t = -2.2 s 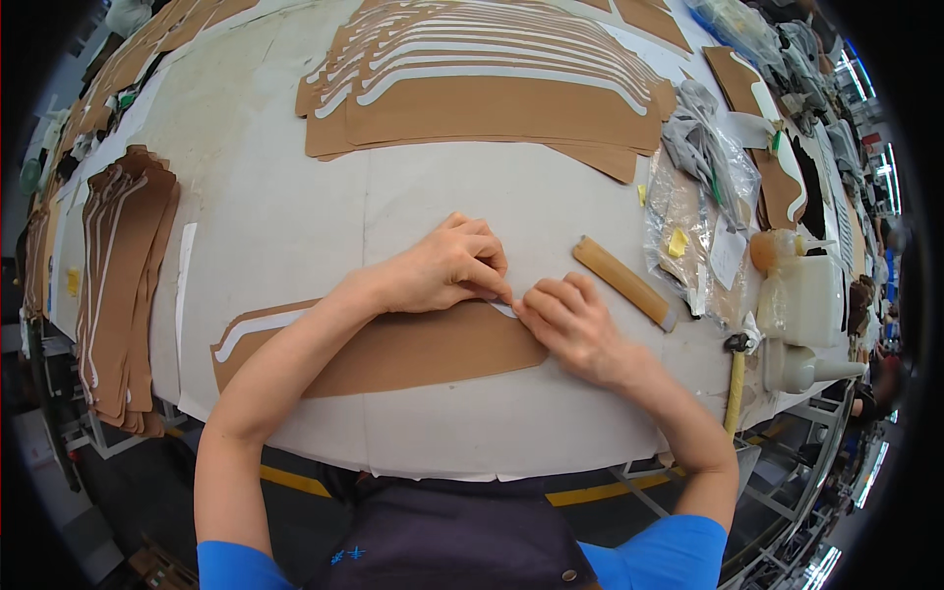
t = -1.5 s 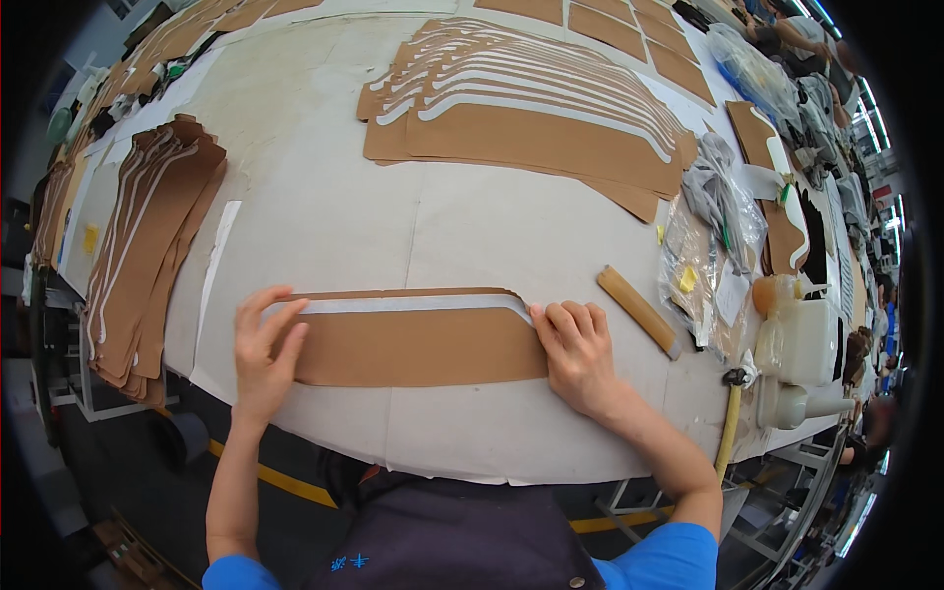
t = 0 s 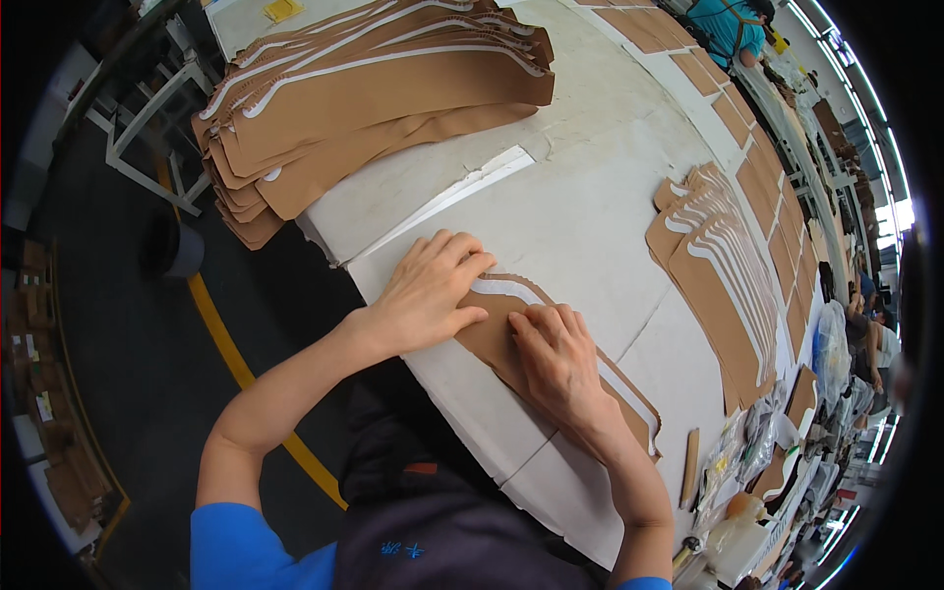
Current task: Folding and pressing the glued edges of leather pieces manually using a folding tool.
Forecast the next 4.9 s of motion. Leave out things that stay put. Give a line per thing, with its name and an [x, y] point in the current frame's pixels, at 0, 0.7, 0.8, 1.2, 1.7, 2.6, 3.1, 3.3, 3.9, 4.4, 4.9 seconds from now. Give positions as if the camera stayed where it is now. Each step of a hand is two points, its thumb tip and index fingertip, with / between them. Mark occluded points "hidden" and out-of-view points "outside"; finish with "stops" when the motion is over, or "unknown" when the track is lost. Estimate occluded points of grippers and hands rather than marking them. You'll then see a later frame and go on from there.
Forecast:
flat bamboo folding tool with grey tip: [689, 469] [689, 469] [689, 469] [689, 469] [689, 469] hidden hidden hidden [694, 458] [673, 451] [663, 464]
left hand: [480, 316]/[488, 267] [460, 324]/[468, 301] [462, 323]/[470, 293] [460, 319]/[472, 284] [451, 308]/[475, 273] [443, 315]/[472, 280] [440, 313]/[470, 281] [444, 309]/[471, 281] [448, 285]/[459, 268] [515, 238]/[535, 225] [581, 451]/[608, 437]
right hand: [527, 349]/[516, 317] [498, 289]/[495, 280] [493, 290]/[488, 283] [496, 292]/[486, 285] [501, 296]/[481, 287] [525, 308]/[497, 293] [509, 314]/[477, 290] [511, 310]/[478, 286] [690, 462]/[703, 446] [649, 453]/[666, 429] [631, 475]/[637, 448]

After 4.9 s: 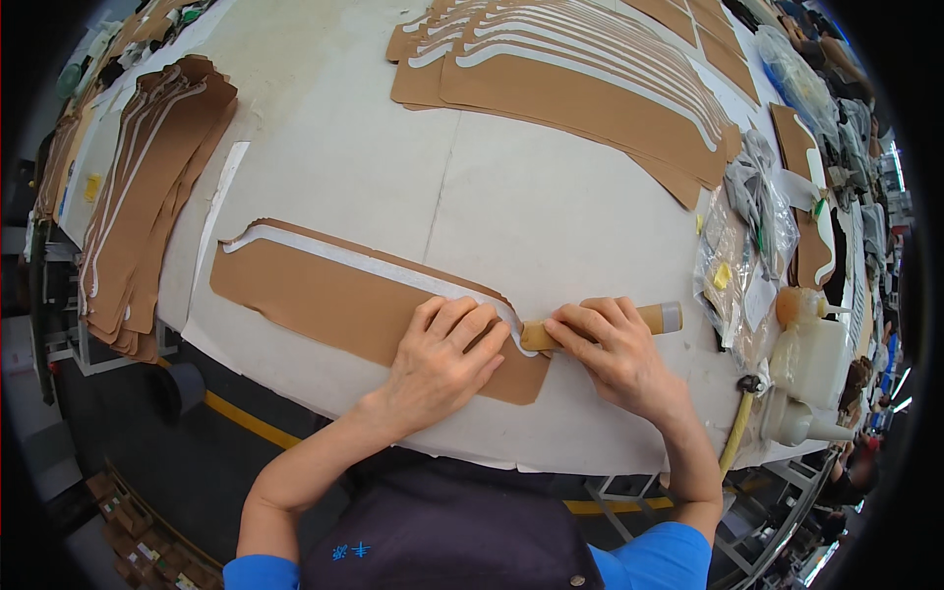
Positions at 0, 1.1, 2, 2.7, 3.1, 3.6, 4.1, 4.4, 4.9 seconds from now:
brown leather piece with white tape strip: [369, 305] [360, 323] [360, 324] [361, 325] [358, 325] [361, 319] [364, 322] stops
flat bamboo folding tool with grey tip: [602, 326] [591, 351] [581, 324] [592, 377] [545, 374] [536, 333] [527, 358] [529, 354] [594, 401]
left hand: [490, 358]/[504, 329] [485, 406]/[499, 369] [484, 412]/[486, 363] [484, 405]/[488, 361] [464, 383]/[479, 346] [472, 389]/[491, 364] [467, 386]/[497, 367] stops
right hand: [582, 354]/[557, 321] [556, 385]/[538, 354] [550, 368]/[526, 339] [552, 398]/[541, 372] [519, 382]/[538, 354] [527, 347]/[539, 332] [515, 372]/[533, 360] [520, 367]/[533, 348] [543, 414]/[539, 373]

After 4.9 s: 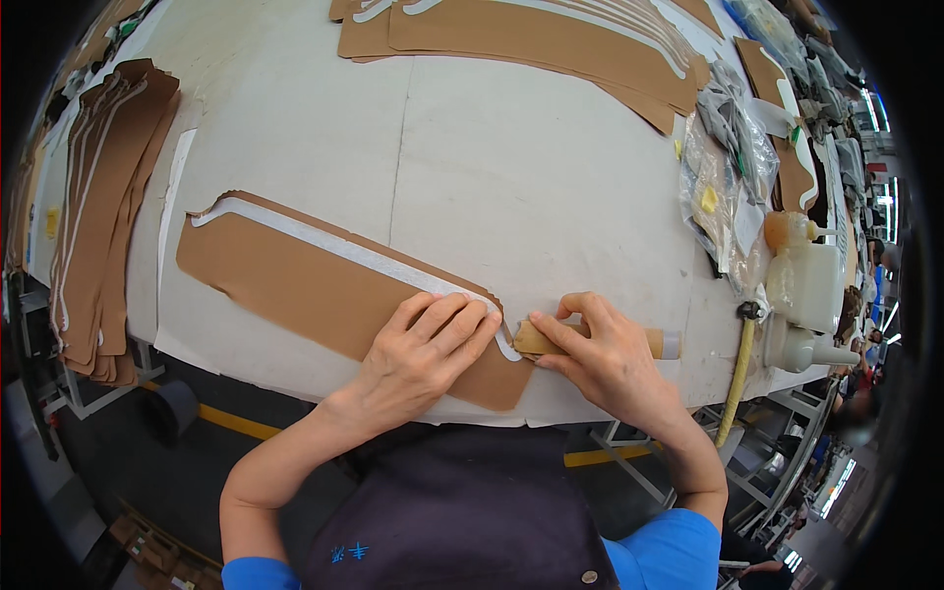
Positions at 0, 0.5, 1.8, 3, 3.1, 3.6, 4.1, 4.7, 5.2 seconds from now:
flat bamboo folding tool with grey tip: [597, 341] [595, 337] [592, 337] [589, 300] [588, 296] [585, 289] [583, 292] [573, 260] [551, 233]
right hand: [545, 363]/[536, 318] [538, 361]/[534, 323] [557, 358]/[528, 321] [549, 338]/[523, 298] [548, 336]/[521, 296] [553, 334]/[520, 294] [551, 335]/[520, 294] [539, 310]/[511, 289] [533, 298]/[505, 282]

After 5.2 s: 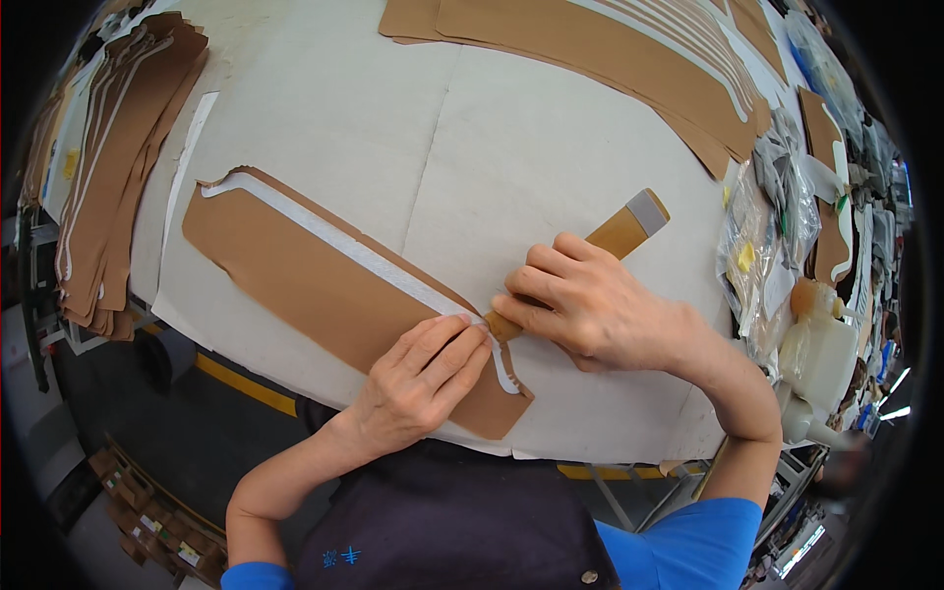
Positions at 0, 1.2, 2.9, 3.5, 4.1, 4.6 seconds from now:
brown leather piece with white tape strip: [348, 294] [343, 297] [328, 289] [309, 280] [335, 332] [330, 334]
flat bamboo folding tool with grey tip: [580, 265] [536, 230] [385, 141] [324, 114] [348, 161] [330, 151]
left hand: [463, 364]/[484, 343] [452, 361]/[445, 314] [339, 279]/[303, 229] [307, 248]/[260, 201] [344, 310]/[295, 258] [332, 309]/[295, 263]
right hand: [547, 329]/[521, 309] [519, 299]/[470, 282] [385, 205]/[332, 203] [325, 170]/[284, 172] [350, 223]/[300, 220] [328, 218]/[294, 216]

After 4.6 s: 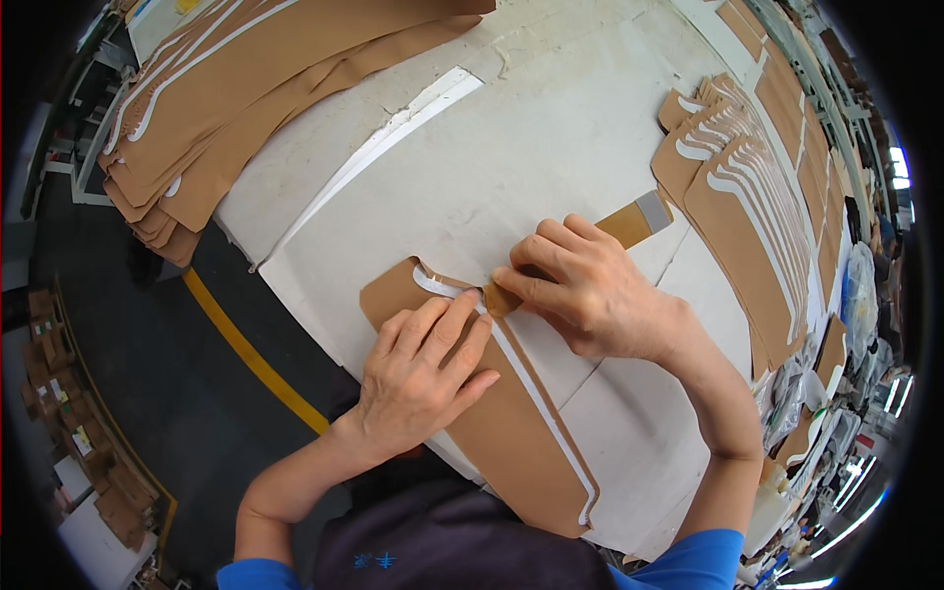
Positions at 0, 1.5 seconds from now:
flat bamboo folding tool with grey tip: [581, 252] [528, 201]
right hand: [538, 301]/[515, 285] [505, 282]/[504, 282]

